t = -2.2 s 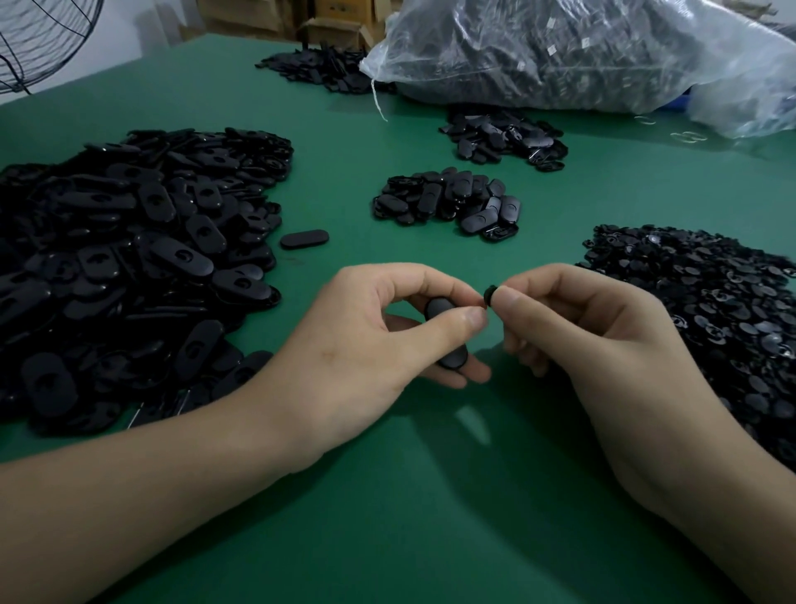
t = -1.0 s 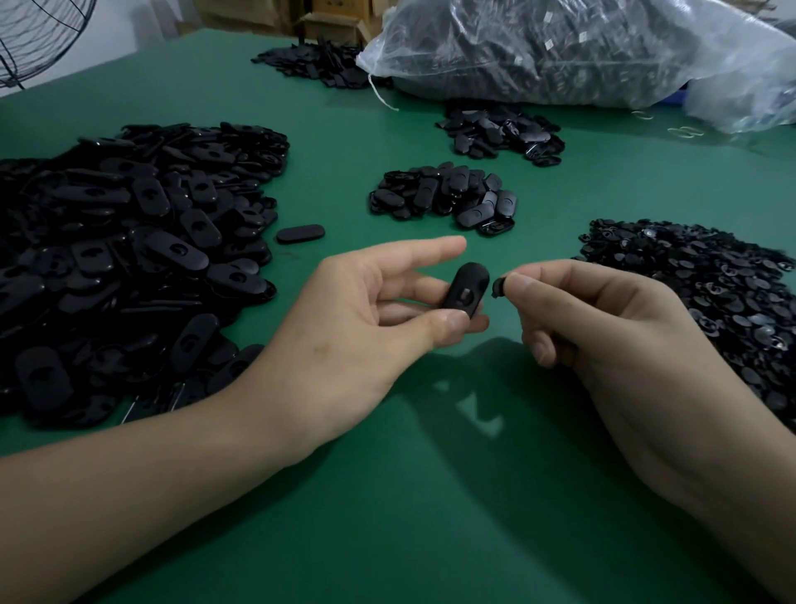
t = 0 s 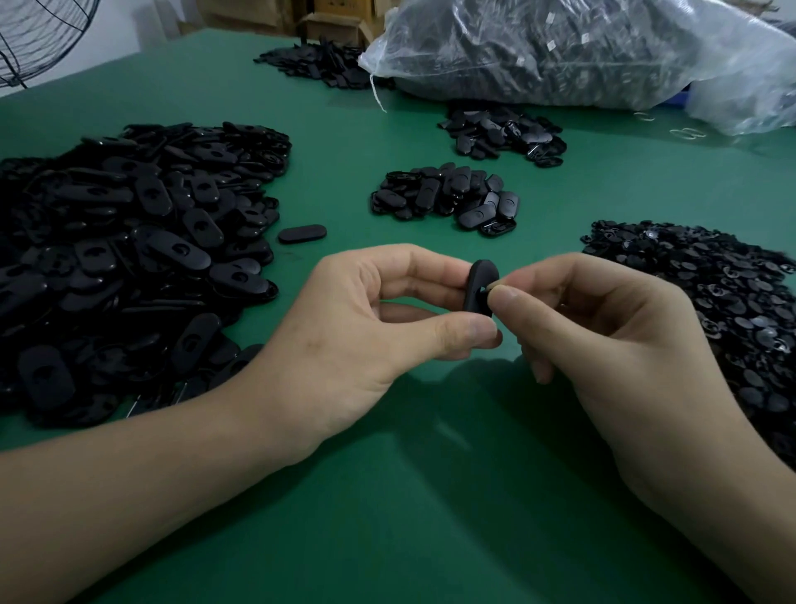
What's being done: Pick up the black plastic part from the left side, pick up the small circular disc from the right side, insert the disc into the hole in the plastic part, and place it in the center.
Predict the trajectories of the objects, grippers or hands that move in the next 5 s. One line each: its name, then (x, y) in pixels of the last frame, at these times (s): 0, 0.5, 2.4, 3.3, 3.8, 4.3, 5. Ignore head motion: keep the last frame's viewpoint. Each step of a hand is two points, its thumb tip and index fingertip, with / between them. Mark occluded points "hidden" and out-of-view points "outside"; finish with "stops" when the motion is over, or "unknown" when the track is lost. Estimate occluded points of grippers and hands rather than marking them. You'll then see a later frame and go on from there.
black oval plastic part: (480, 290) (468, 300) (488, 316) (461, 180) hidden hidden hidden
left hand: (497, 330)/(492, 283) (468, 300)/(477, 286) (477, 302)/(488, 309) (475, 204)/(469, 161) (444, 138)/(435, 135) (271, 197)/(288, 188) (269, 203)/(286, 194)
right hand: (495, 297)/(496, 305) (497, 308)/(494, 315) (497, 349)/(517, 327) (506, 308)/(515, 279) (548, 291)/(560, 255) (554, 282)/(564, 266) (555, 287)/(549, 289)

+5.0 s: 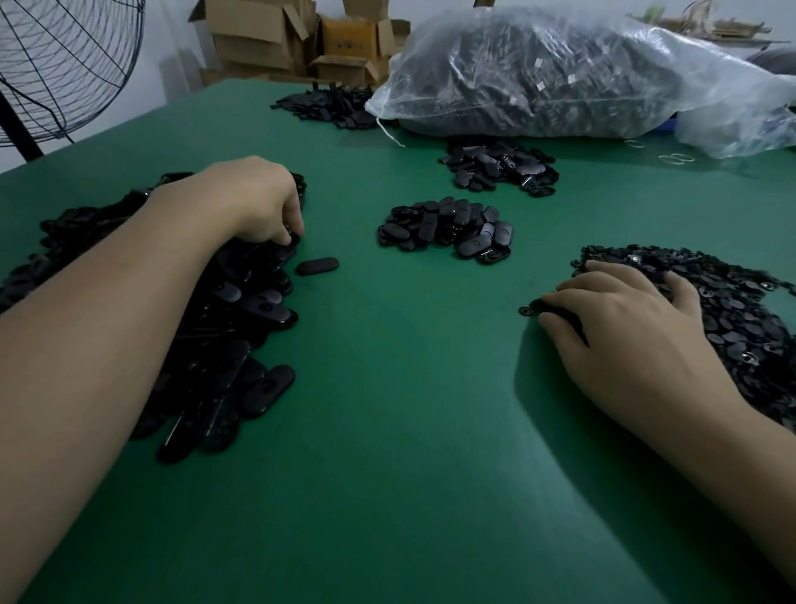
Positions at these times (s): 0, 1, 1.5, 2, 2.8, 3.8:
black oval plastic part: (289, 239) (453, 222) (467, 313) (471, 303) (462, 304) (487, 312)
small black disc: hidden (536, 320) (497, 321) (513, 307) (510, 304) (498, 317)
left hand: (288, 238)/(303, 230) (438, 228)/(449, 215) (438, 320)/(461, 312) (453, 318)/(464, 290) (453, 318)/(458, 286) (483, 339)/(486, 308)
right hand: (544, 309)/(541, 310) (539, 314)/(548, 318) (502, 319)/(505, 327) (524, 321)/(520, 295) (526, 316)/(509, 288) (498, 327)/(511, 312)

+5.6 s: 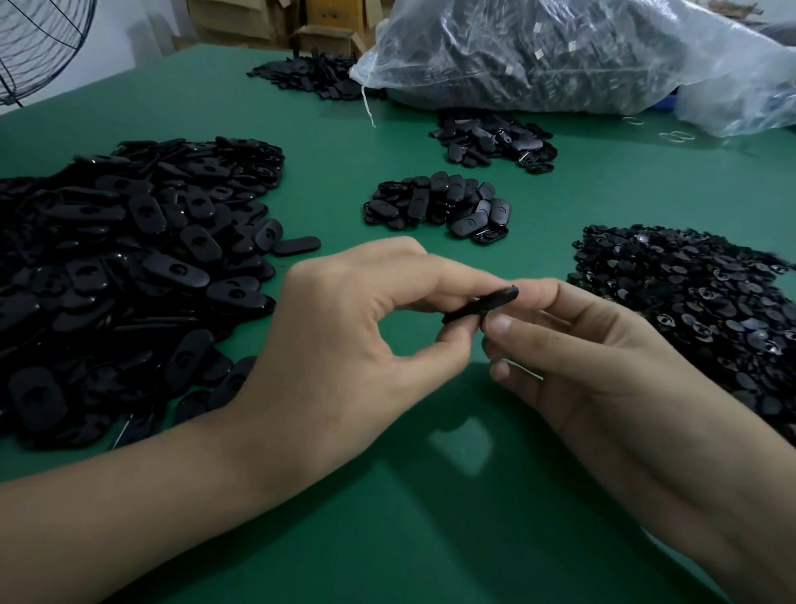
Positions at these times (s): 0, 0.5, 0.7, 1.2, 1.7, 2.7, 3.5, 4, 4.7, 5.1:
black oval plastic part: (481, 304) (506, 330) (509, 337) (473, 304) (479, 324) (421, 203) stops
black oval plastic part: (236, 295) (236, 295) (236, 295) (236, 295) (236, 295) (236, 295) (230, 309) (238, 301) (442, 254) (430, 296)
small black disc: hidden hidden (519, 298) hidden hidden (526, 313) (494, 319) (484, 277) (492, 295) (486, 295)
right hand: (500, 340)/(485, 305) (500, 366)/(490, 327) (481, 399)/(496, 337) (505, 316)/(498, 320) (500, 306)/(495, 328) (531, 313)/(529, 309) (501, 306)/(508, 319) (494, 266)/(476, 286) (491, 281)/(483, 290) (501, 304)/(478, 286)

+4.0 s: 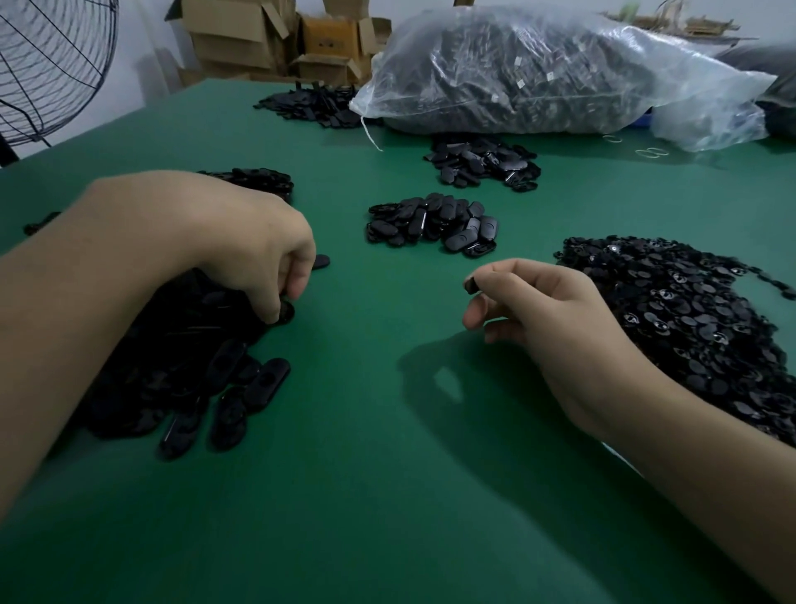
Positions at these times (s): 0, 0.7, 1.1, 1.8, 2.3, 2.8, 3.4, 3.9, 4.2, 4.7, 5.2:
black oval plastic part: (274, 309) (433, 267) (424, 299) (433, 286) (435, 289) (445, 281) (449, 287) (454, 301) (457, 299) (455, 295) (451, 290)
small black disc: (471, 285) (478, 300) (472, 299) (476, 298) (463, 314) (470, 306) (475, 297) (469, 306) (468, 305) (464, 303) hidden
left hand: (274, 324)/(289, 299) (443, 262)/(447, 258) (419, 318)/(422, 273) (440, 308)/(443, 262) (439, 295)/(442, 269) (436, 294)/(435, 288) (440, 310)/(446, 283) (450, 329)/(457, 310) (448, 329)/(456, 311) (452, 325)/(463, 310) (447, 305)/(468, 300)
right hand: (480, 276)/(466, 293) (477, 288)/(471, 296) (485, 307)/(466, 293) (485, 307)/(467, 291) (475, 323)/(453, 309) (480, 316)/(462, 297) (484, 310)/(480, 297) (470, 314)/(478, 305) (469, 316)/(477, 309) (473, 309)/(470, 306) (470, 310)/(453, 302)

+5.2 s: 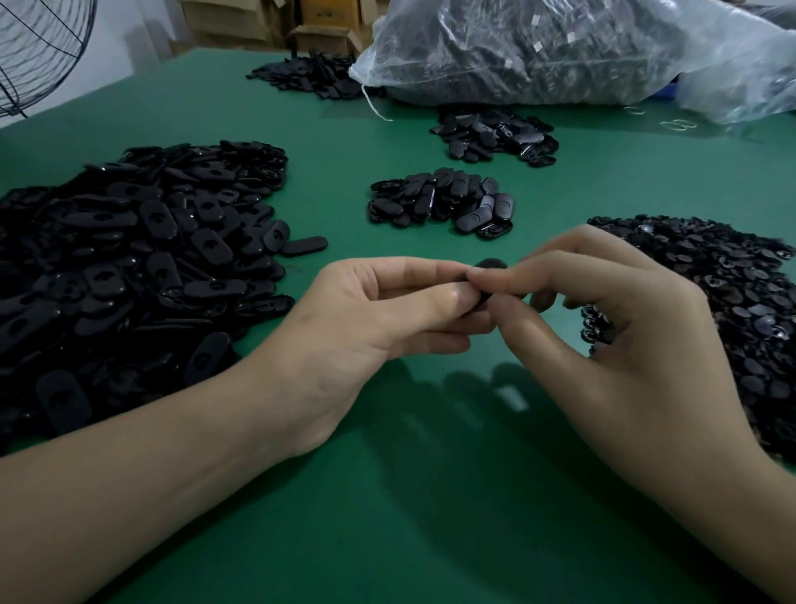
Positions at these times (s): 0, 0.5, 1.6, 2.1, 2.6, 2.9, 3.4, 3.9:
black oval plastic part: (485, 280) (483, 282) (493, 284) (496, 294) (493, 292) (493, 285) (497, 236) (437, 193)
left hand: (466, 296)/(490, 289) (474, 301)/(482, 284) (477, 283)/(492, 263) unknown
right hand: (493, 301)/(473, 292) (492, 315)/(488, 305) (503, 317)/(509, 300) (504, 327)/(512, 304) (495, 332)/(516, 311) (499, 296)/(518, 312) (530, 262)/(517, 269) (584, 241)/(573, 231)

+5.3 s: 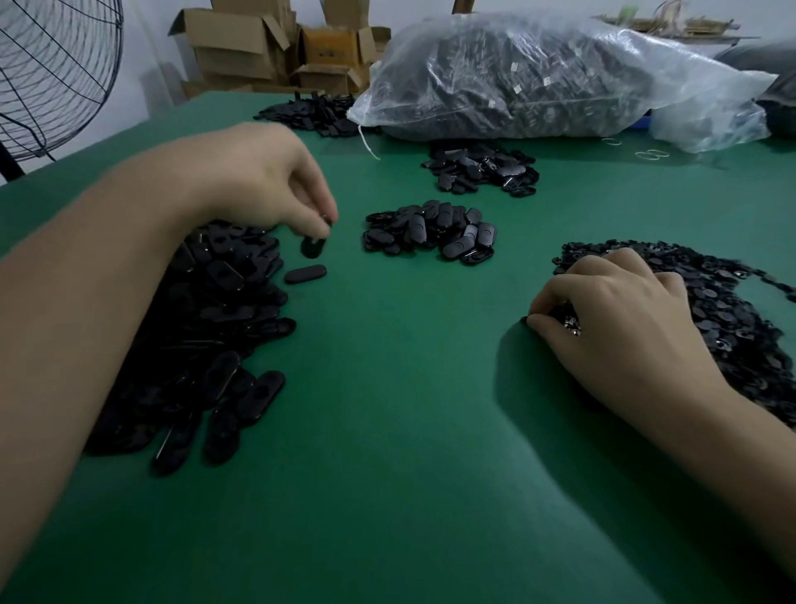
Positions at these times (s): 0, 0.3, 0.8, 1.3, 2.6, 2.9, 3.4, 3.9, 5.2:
black oval plastic part: (313, 242) (427, 294) (436, 342) (443, 352) (445, 352) (445, 302) (462, 311) (466, 327) (448, 286)
small black disc: (526, 321) (516, 315) (494, 300) (468, 327) (472, 324) (463, 329) (475, 318) (474, 330) (448, 285)
left hand: (329, 235)/(333, 225) (427, 276)/(440, 262) (434, 332)/(446, 308) (444, 323)/(459, 322) (466, 334)/(459, 312) (430, 302)/(430, 282) (454, 337)/(458, 314) (459, 353)/(460, 334) (442, 302)/(444, 286)
right hand: (534, 314)/(537, 317) (524, 315)/(523, 303) (495, 306)/(503, 308) (473, 332)/(477, 327) (485, 324)/(481, 281) (468, 327)/(480, 283) (475, 320)/(496, 283) (479, 334)/(483, 298) (496, 303)/(468, 265)

